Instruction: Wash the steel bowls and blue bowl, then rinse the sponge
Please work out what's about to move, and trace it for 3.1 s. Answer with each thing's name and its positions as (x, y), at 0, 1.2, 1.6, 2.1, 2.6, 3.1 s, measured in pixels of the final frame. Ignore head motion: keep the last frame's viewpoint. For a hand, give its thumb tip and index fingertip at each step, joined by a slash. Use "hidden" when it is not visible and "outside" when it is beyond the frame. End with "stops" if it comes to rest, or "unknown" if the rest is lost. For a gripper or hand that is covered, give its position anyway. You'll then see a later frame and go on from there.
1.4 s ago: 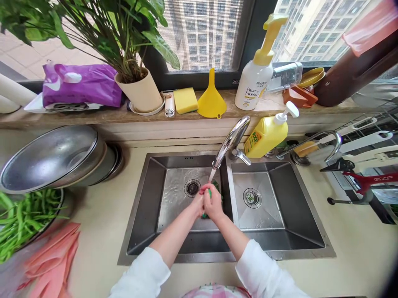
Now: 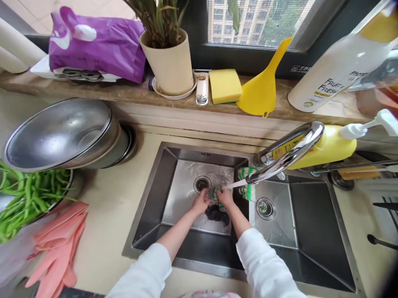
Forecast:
green and white dishcloth: (215, 195) (227, 185) (226, 191) (224, 239) (223, 225) (221, 214)
chrome faucet handle: (280, 175) (280, 175) (272, 169) (276, 173) stops
left hand: (214, 200)/(213, 191) (230, 200)/(228, 187) (235, 189)/(231, 191) (235, 240)/(236, 240) (217, 219)/(217, 219) (219, 219)/(219, 214)
right hand: (217, 191)/(217, 189) (231, 192)/(233, 182) (265, 177)/(284, 168) (231, 211)/(222, 204) (213, 236)/(221, 240) (224, 232)/(223, 211)

